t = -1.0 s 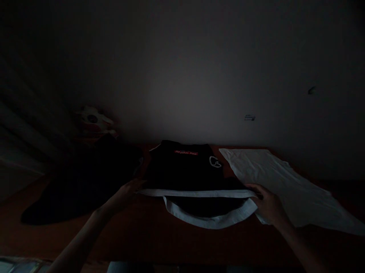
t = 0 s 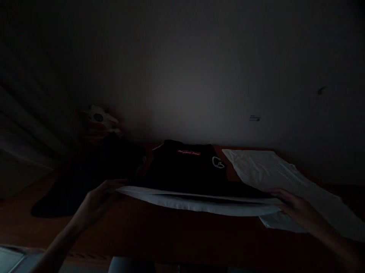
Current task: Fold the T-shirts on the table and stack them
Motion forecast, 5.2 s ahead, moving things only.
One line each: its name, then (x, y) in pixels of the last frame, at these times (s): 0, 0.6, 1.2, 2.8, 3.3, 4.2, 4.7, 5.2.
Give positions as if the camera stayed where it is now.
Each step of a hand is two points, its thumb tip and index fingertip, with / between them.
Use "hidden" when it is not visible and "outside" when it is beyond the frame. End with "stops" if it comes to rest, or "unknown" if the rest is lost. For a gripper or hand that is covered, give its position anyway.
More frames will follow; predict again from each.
black T-shirt with white trim and red lettering: (192, 180) (191, 194) (191, 191) (190, 202) (189, 203) (189, 204) (185, 203) (185, 202)
left hand: (122, 192)/(124, 187) (128, 228)/(132, 218) (128, 227)/(136, 214) (110, 215)/(116, 213) (178, 205)/(180, 202) (174, 183)/(176, 181) (172, 182)/(174, 178) (150, 165)/(151, 161)
right hand: (274, 204)/(265, 193) (274, 228)/(263, 215) (275, 215)/(262, 203) (279, 239)/(284, 245) (220, 187)/(225, 179) (240, 170)/(241, 164) (207, 168)/(209, 163) (203, 172)/(210, 168)

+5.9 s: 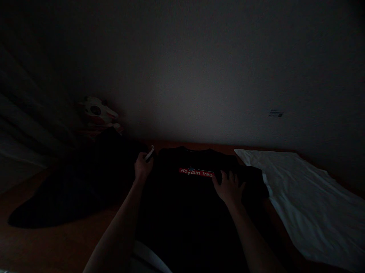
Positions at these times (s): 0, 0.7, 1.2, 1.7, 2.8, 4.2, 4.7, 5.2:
black T-shirt with white trim and red lettering: (193, 211) (194, 214) (192, 212) (192, 211) (196, 209) (192, 209) (194, 208) (200, 217)
left hand: (151, 158)/(148, 156) (174, 164)/(175, 164) (172, 168)/(173, 163) (177, 159)/(174, 154) (184, 172)/(178, 163) (185, 173)/(180, 163) (183, 167)/(180, 164) (163, 213)/(167, 205)
right hand: (215, 177)/(222, 172) (215, 177)/(223, 172) (214, 177)/(218, 172) (214, 176)/(218, 172) (254, 177)/(261, 179) (202, 179)/(208, 169) (208, 172)/(212, 170) (245, 221)/(240, 217)

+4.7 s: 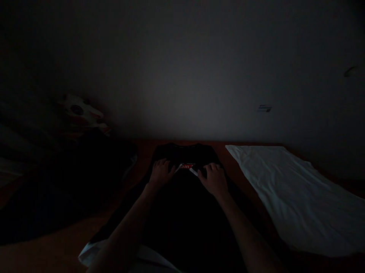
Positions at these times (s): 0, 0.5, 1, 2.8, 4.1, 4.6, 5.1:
black T-shirt with white trim and red lettering: (185, 208) (189, 217) (188, 221) (185, 207) (185, 215) (184, 197) (189, 256)
left hand: (173, 166)/(170, 163) (150, 217)/(155, 208) (98, 252)/(106, 241) (123, 202)/(119, 200) unknown
right hand: (198, 171)/(203, 168) (233, 218)/(229, 214) outside/(268, 268) (258, 219)/(254, 217) (275, 196)/(281, 206) (257, 226)/(251, 216) (290, 225)/(306, 249)

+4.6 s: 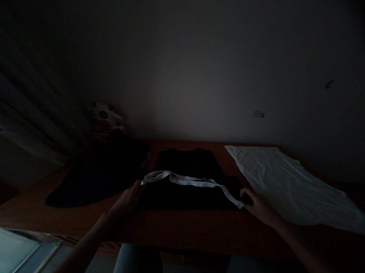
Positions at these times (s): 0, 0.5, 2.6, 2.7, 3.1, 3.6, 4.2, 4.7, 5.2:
black T-shirt with white trim and red lettering: (189, 184) (195, 212) (201, 199) (201, 199) (197, 199) (195, 198) (194, 193) (193, 192) (194, 197)
right hand: (245, 203)/(242, 196) (265, 196)/(277, 213) (271, 228)/(273, 230) (263, 225)/(264, 222) (227, 223)/(228, 204) (197, 180)/(199, 170) (216, 170)/(218, 164) (219, 169)/(224, 166) (222, 178)/(224, 173)

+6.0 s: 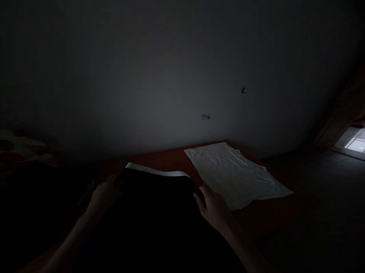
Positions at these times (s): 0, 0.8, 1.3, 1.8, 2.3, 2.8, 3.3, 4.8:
black T-shirt with white trim and red lettering: (157, 218) (235, 175) (179, 186) stops
plain black T-shirt: (37, 196) (37, 196) (37, 196) (37, 196) (37, 196) (42, 209) (125, 187) (156, 205)
left hand: (120, 184)/(122, 179) (188, 189)/(192, 187) (129, 202)/(132, 202) (118, 197)/(121, 193) (69, 193)/(69, 183) (15, 182)/(19, 178) (135, 199)/(143, 191) (132, 202)/(134, 199)
right hand: (197, 193)/(196, 194) (235, 190)/(238, 187) (207, 193)/(209, 187) (147, 192)/(150, 197) (150, 190)/(155, 196) (151, 189)/(155, 195) (165, 176)/(168, 171) (174, 171)/(175, 169)

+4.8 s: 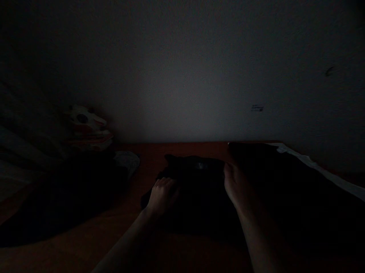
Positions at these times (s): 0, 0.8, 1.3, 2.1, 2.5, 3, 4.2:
left hand: (177, 187)/(178, 184) (180, 188)/(179, 178) (186, 189)/(189, 188) (183, 194)/(183, 183) (181, 195)/(181, 193) (183, 195)/(184, 181) (174, 183)/(171, 172)
right hand: (227, 164)/(223, 162) (216, 172)/(227, 162) (183, 206)/(194, 188) (197, 197)/(194, 181) (201, 193)/(192, 177) (204, 191)/(193, 176) (208, 184)/(215, 184)

